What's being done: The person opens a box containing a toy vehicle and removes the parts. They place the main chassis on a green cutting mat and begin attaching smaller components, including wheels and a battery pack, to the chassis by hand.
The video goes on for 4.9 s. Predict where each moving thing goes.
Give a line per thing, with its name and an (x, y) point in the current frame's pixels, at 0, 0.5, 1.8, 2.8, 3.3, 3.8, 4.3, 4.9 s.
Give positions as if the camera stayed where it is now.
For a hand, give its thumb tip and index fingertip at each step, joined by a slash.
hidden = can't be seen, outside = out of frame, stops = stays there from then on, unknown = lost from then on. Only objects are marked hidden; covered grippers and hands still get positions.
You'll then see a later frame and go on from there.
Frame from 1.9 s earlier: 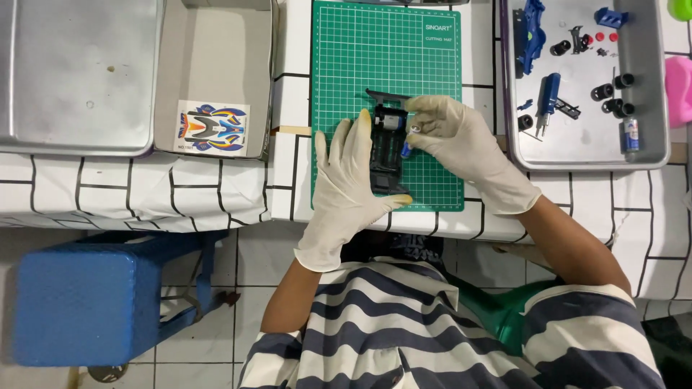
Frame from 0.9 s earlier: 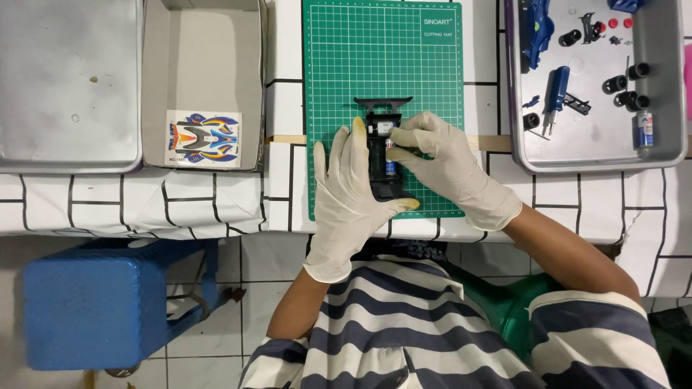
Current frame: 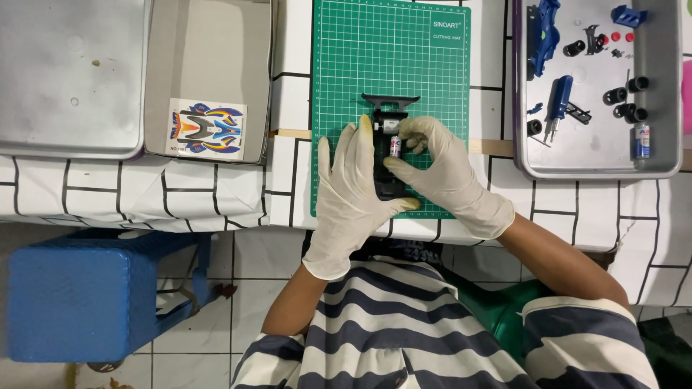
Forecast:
right hand: (388, 163)/(399, 131) (394, 163)/(395, 136) (395, 162)/(404, 133) (391, 166)/(415, 135) (394, 162)/(410, 134) (393, 164)/(411, 140) (394, 162)/(406, 136) (395, 164)/(412, 138)

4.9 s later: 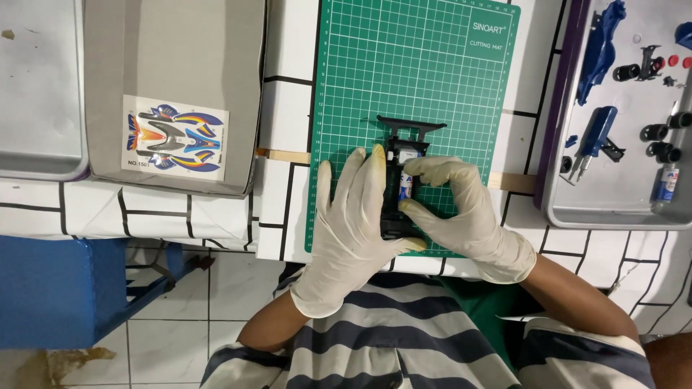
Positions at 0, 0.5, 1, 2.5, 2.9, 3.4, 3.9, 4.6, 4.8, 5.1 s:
left hand: (428, 249)/(377, 153) (429, 250)/(377, 152) (429, 251)/(378, 153) (430, 249)/(378, 156) (429, 251)/(378, 156) (429, 248)/(389, 157) (419, 236)/(409, 203) (407, 234)/(402, 202) (403, 233)/(403, 199) (403, 237)/(407, 198)
right hand: (405, 202)/(430, 181) (404, 198)/(425, 192) (405, 199)/(434, 189) (406, 206)/(443, 186) (407, 204)/(437, 185) (410, 198)/(428, 193) (412, 193)/(430, 177) (447, 191)/(443, 188) (471, 191)/(462, 190) (657, 189)/(643, 179)

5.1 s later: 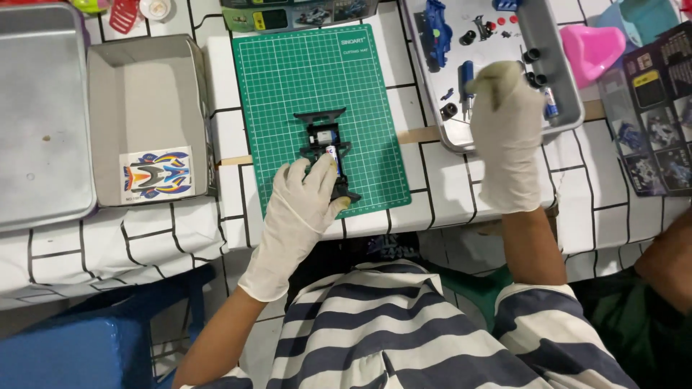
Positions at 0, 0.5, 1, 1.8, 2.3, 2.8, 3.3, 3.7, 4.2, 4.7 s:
blue and white AA battery: (334, 160) (339, 160) (338, 164) (338, 164) (338, 164) (338, 164) (340, 160) (328, 145) (326, 141) (322, 140)
blue and white AA battery: (549, 103) hidden hidden (474, 83) (328, 171) (326, 165) (330, 164) (332, 156) (335, 144) (331, 144)
left hand: (348, 199)/(331, 159) (355, 198)/(336, 160) (355, 213)/(297, 145) (357, 209)/(299, 140) (355, 213)/(302, 143) (356, 212)/(302, 142) (310, 186)/(263, 145) (299, 161)/(281, 135) (304, 151)/(300, 140) (323, 149)/(305, 125)
right hand: (490, 84)/(477, 81) (558, 96)/(553, 89) (559, 96)/(576, 86) (484, 78)/(486, 64) (345, 181)/(327, 171) (335, 179)/(325, 167) (330, 181)/(338, 128) (358, 156)/(346, 130) (348, 148)/(346, 121) (336, 141)/(339, 121)

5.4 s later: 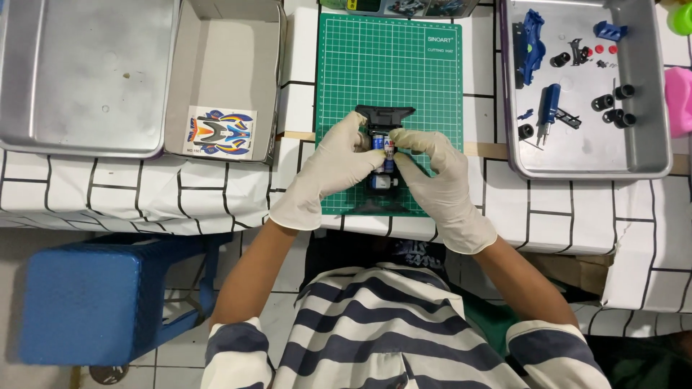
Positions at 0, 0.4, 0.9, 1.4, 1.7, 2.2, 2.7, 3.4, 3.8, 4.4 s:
blue and white AA battery: (378, 149) (378, 151) (378, 155) (382, 159) (381, 159) (380, 157) (380, 155) (378, 159) (376, 165) (376, 158)
left hand: (379, 158)/(377, 123) (375, 166)/(376, 119) (384, 177)/(384, 120) (383, 178)/(386, 134) (383, 174)/(385, 139) (385, 169)/(389, 134) (387, 168)/(393, 139) (381, 159)/(388, 146) (367, 148)/(380, 143) (383, 162)/(385, 129)
right hand: (394, 155)/(395, 138) (385, 164)/(385, 148) (386, 163)/(387, 146) (389, 157)/(392, 147) (388, 158)/(390, 149) (387, 157)/(387, 153) (388, 159)/(393, 149) (389, 164)/(396, 140) (383, 164)/(392, 139) (384, 164)/(391, 138)

